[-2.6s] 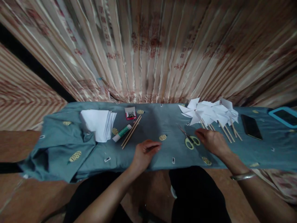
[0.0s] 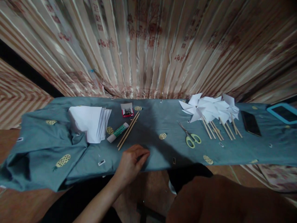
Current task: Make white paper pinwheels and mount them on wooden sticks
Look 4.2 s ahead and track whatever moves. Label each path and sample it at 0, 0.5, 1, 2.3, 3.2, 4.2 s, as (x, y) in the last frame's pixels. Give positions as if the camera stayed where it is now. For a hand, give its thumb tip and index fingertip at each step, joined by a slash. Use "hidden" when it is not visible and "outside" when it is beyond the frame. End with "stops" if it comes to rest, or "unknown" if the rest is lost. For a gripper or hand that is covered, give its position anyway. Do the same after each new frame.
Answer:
white square paper sheet: (88, 121) (88, 121) (88, 121) (88, 121) (86, 122) (95, 122)
left hand: (148, 153)/(152, 155) (157, 153)/(160, 155) (163, 158)/(166, 158) (160, 162)/(163, 164) (157, 169)/(160, 173) (158, 169)/(159, 175)

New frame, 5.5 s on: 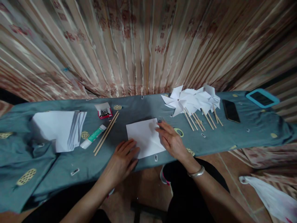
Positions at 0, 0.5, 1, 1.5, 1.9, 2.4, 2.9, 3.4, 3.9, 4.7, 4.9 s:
white square paper sheet: (145, 138) (145, 135) (146, 140) (146, 140) (144, 137) (142, 142) stops
left hand: (134, 159)/(139, 150) (133, 150)/(139, 144) (132, 151)/(140, 145) (136, 152)/(140, 149) (135, 148)/(137, 140) (133, 150)/(133, 138) (130, 151)/(129, 138) (128, 155)/(129, 145) (126, 154)/(128, 147) (142, 166)/(149, 155) (148, 172)/(149, 155)
right hand: (160, 137)/(153, 133) (143, 161)/(143, 143) (154, 154)/(144, 150) (156, 152)/(149, 145) (153, 142)/(153, 131) (152, 142)/(152, 130) (156, 141)/(155, 130) (158, 146)/(156, 136) (157, 144)/(155, 136) stops

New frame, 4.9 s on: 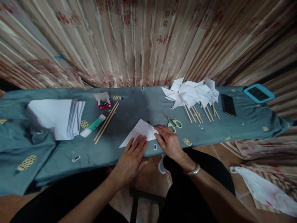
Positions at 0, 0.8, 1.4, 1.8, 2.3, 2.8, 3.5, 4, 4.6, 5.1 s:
white square paper sheet: (141, 133) (140, 132) (142, 133) (142, 134) (143, 132) (144, 125) (138, 135) (142, 130) (138, 135) (138, 142)
left hand: (147, 159)/(149, 143) (146, 159)/(151, 145) (123, 167)/(129, 152) (120, 165)/(122, 148) (133, 141)/(133, 126) (142, 136)/(144, 127) (136, 150)/(141, 149) (129, 144)/(135, 142) (134, 149)/(141, 143) (131, 157)/(140, 150)
right hand: (156, 134)/(153, 128) (151, 137)/(153, 127) (162, 135)/(158, 128) (165, 135)/(159, 127) (158, 135)/(156, 130) (155, 136)/(154, 136) (153, 144)/(148, 139) (155, 146)/(151, 141) (141, 165)/(140, 150) (149, 156)/(145, 142)

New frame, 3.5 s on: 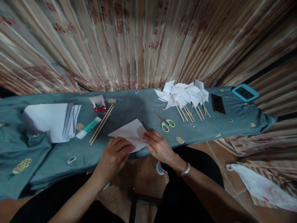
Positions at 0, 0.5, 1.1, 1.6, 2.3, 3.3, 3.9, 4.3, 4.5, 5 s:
white square paper sheet: (132, 135) (135, 130) (132, 135) (132, 142) (132, 143) (128, 137) stops
left hand: (129, 149)/(135, 148) (123, 144)/(129, 142) (129, 148)/(135, 143) (126, 157)/(134, 150) (124, 158)/(134, 151) (119, 147)/(122, 149) (118, 142)/(118, 147) (119, 142)/(119, 131) (131, 151)/(135, 139) (139, 159)/(137, 142)
right hand: (146, 143)/(142, 139) (148, 145)/(144, 140) (134, 164)/(134, 150) (143, 155)/(139, 142) (145, 154)/(139, 144) (140, 137)/(139, 139) (138, 133)/(140, 136) (137, 133)/(140, 134) stops

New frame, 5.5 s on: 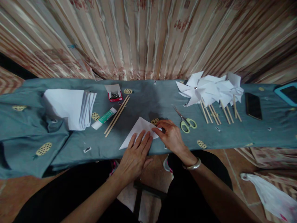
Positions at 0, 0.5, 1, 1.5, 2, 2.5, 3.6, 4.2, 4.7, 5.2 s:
white square paper sheet: (141, 131) (140, 131) (141, 131) (142, 132) (142, 134) (142, 134) (144, 128) (141, 121) (144, 114) (146, 109)
left hand: (154, 157)/(152, 138) (153, 157)/(152, 138) (153, 157)/(152, 138) (143, 157)/(145, 140) (122, 168)/(122, 150) (121, 167)/(119, 148) (137, 135)/(133, 133) (132, 127)/(129, 126) (135, 121)/(132, 119) (138, 116)/(136, 115)
right hand: (153, 128)/(155, 130) (153, 127)/(155, 129) (153, 132)/(153, 127) (157, 134)/(157, 126) (170, 132)/(166, 126) (161, 137)/(160, 133) (168, 131)/(161, 131) (156, 139)/(157, 142) (181, 122)/(178, 118) (188, 126)/(187, 119)

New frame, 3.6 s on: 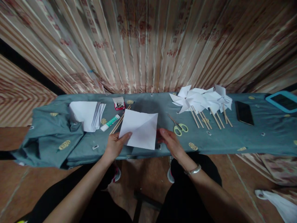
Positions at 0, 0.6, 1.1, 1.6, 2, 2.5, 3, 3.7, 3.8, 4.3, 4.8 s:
white square paper sheet: (140, 129) (138, 123) (140, 118) (142, 114) (142, 109) (134, 103) (136, 104) (138, 106) stops
green-handled scissors: (178, 126) (178, 126) (176, 125) (178, 126) (170, 128) (165, 136) (163, 138) stops
left hand: (134, 133)/(132, 133) (131, 128)/(129, 128) (133, 124)/(132, 123) (136, 119)/(134, 119) (135, 115)/(134, 116) (128, 110)/(127, 110) (131, 111)/(130, 112) (131, 114)/(131, 114) stops
right hand: (158, 131)/(154, 132) (148, 137)/(151, 141) (172, 126)/(170, 123) (180, 130)/(179, 124) (173, 130)/(173, 127) (166, 136)/(158, 134) (161, 142)/(155, 136) (160, 143)/(154, 136) (159, 143)/(153, 136) stops

